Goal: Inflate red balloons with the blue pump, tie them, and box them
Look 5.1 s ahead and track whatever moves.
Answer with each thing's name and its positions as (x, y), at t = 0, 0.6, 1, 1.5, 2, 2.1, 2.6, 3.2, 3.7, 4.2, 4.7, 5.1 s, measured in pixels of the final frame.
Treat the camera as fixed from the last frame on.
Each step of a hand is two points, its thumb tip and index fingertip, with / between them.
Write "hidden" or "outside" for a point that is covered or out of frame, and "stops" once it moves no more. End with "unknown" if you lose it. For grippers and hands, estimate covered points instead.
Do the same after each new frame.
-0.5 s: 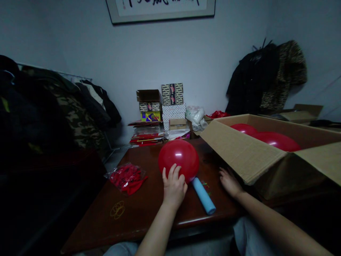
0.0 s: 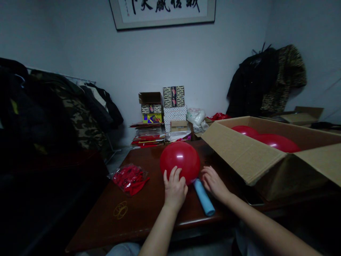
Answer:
inflated red balloon: (180, 163) (164, 175) (161, 180) (170, 185) (164, 187) (172, 186) (178, 187) (180, 183) (180, 183) (179, 187) (175, 187) (173, 188)
left hand: (185, 184)/(186, 183) (173, 184)/(173, 183) (169, 187)/(170, 186) (170, 187)/(172, 187) (171, 191)/(174, 188) (172, 191)/(175, 186) (170, 194)/(175, 189) (167, 189)/(171, 189) (164, 194)/(168, 192) (167, 198)/(172, 196) (166, 197)/(172, 193) (165, 200)/(170, 198)
right hand: (206, 181)/(202, 180) (176, 183)/(174, 183) (173, 187)/(170, 187) (175, 187)/(172, 187) (177, 186)/(170, 185) (177, 185)/(170, 183) (171, 194)/(170, 185) (171, 190)/(168, 186) (171, 190)/(169, 190) (170, 193)/(169, 193) (169, 192)/(169, 193) (168, 195)/(167, 195)

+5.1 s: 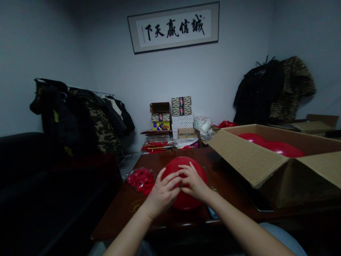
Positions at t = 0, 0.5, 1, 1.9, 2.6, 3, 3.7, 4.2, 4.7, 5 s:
inflated red balloon: (184, 183) (181, 185) (180, 186) (177, 190) (176, 193) (177, 189) (179, 186) (176, 187) (176, 192) (183, 191)
left hand: (178, 192)/(182, 190) (171, 193)/(177, 190) (173, 193)/(175, 192) (170, 183)/(176, 187) (173, 187)/(175, 179) (174, 191)/(179, 185) (174, 184)/(178, 182) stops
right hand: (180, 189)/(179, 189) (179, 190)/(178, 189) (178, 192)/(178, 191) (178, 188)/(176, 187) (177, 189)/(176, 188) (176, 189)/(176, 190) (178, 184)/(177, 179) (182, 179)/(181, 182) (185, 185)/(189, 186) (188, 174)/(188, 174)

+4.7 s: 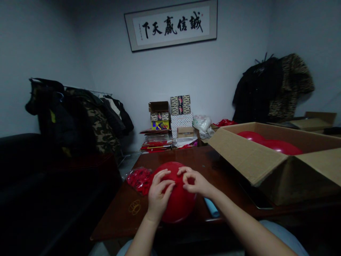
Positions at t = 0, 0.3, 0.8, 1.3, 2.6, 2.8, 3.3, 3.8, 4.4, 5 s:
inflated red balloon: (175, 192) (182, 190) (181, 185) (182, 189) (186, 174) (187, 179) (180, 171) (172, 180) (182, 189) (176, 166)
left hand: (172, 184)/(175, 183) (174, 184)/(177, 184) (176, 183)/(179, 183) (178, 182)/(180, 182) (173, 178)/(172, 176) (172, 179)/(173, 178) (172, 180)/(174, 181) (170, 179)/(172, 181) (174, 183)/(177, 182) (181, 181)/(181, 181)
right hand: (184, 185)/(188, 186) (187, 173)/(187, 174) (188, 169)/(186, 169) (185, 168)/(183, 175) (178, 179)/(174, 180) (178, 179)/(174, 179) (177, 181)/(173, 182) (179, 182)/(176, 180) (181, 184)/(176, 179) (184, 182)/(180, 179)

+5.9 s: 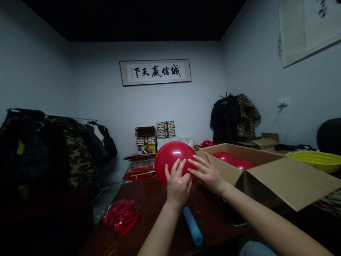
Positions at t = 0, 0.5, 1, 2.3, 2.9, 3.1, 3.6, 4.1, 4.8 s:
inflated red balloon: (176, 164) (196, 150) (227, 142) (236, 143) stops
left hand: (191, 177)/(193, 175) (212, 158)/(214, 157) (229, 153)/(230, 153) (239, 158)/(237, 148) (238, 160)/(235, 150) (238, 160)/(235, 151) (237, 161)/(234, 151) (228, 164)/(226, 155) (198, 178)/(197, 168)
right hand: (194, 175)/(188, 171) (215, 158)/(209, 153) (233, 152)/(227, 148) (251, 155)/(245, 148) (252, 154)/(247, 147) (251, 154)/(246, 148) (248, 156)/(243, 150) (235, 161)/(230, 154) (202, 177)/(197, 169)

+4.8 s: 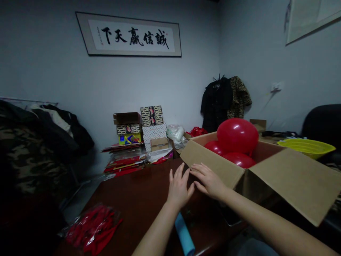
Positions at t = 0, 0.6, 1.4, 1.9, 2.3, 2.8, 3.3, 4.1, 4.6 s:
small uninflated red balloon: hidden hidden (106, 236) (118, 239) (123, 237) (132, 228) (135, 223) stops
blue hand pump: (182, 229) (182, 229) (182, 229) (182, 229) (182, 229) (182, 229) (182, 229) (172, 232) (167, 253)
clear bag of red balloons: (94, 229) (94, 229) (88, 226) (89, 224) (97, 226) stops
left hand: (192, 184)/(191, 170) (145, 222)/(148, 205) (96, 243)/(101, 241) (114, 232)/(118, 233) (110, 244)/(115, 236) (88, 248)/(97, 240) (125, 243)/(130, 233) (136, 226)/(135, 226) (135, 228)/(136, 225)
right hand: (197, 183)/(190, 172) (153, 219)/(146, 209) (123, 233)/(118, 227) (123, 245)/(121, 235) (131, 235)/(129, 237) (138, 223)/(138, 226) (144, 222)/(145, 220) (172, 240)/(173, 223) outside/(165, 245)

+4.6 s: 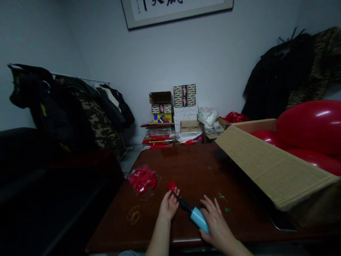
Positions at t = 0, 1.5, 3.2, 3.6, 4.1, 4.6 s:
small uninflated red balloon: (172, 186) (172, 183) (175, 176) stops
blue hand pump: (200, 220) (195, 218) (200, 220) (192, 211) (203, 230) (193, 213)
left hand: (172, 191)/(173, 189) (176, 190)/(179, 189) (181, 185)/(181, 187) stops
right hand: (206, 231)/(200, 214) (196, 224)/(194, 213) (199, 223)/(203, 211) (189, 209)/(192, 203) (203, 239)/(207, 227) (190, 212)/(195, 204)

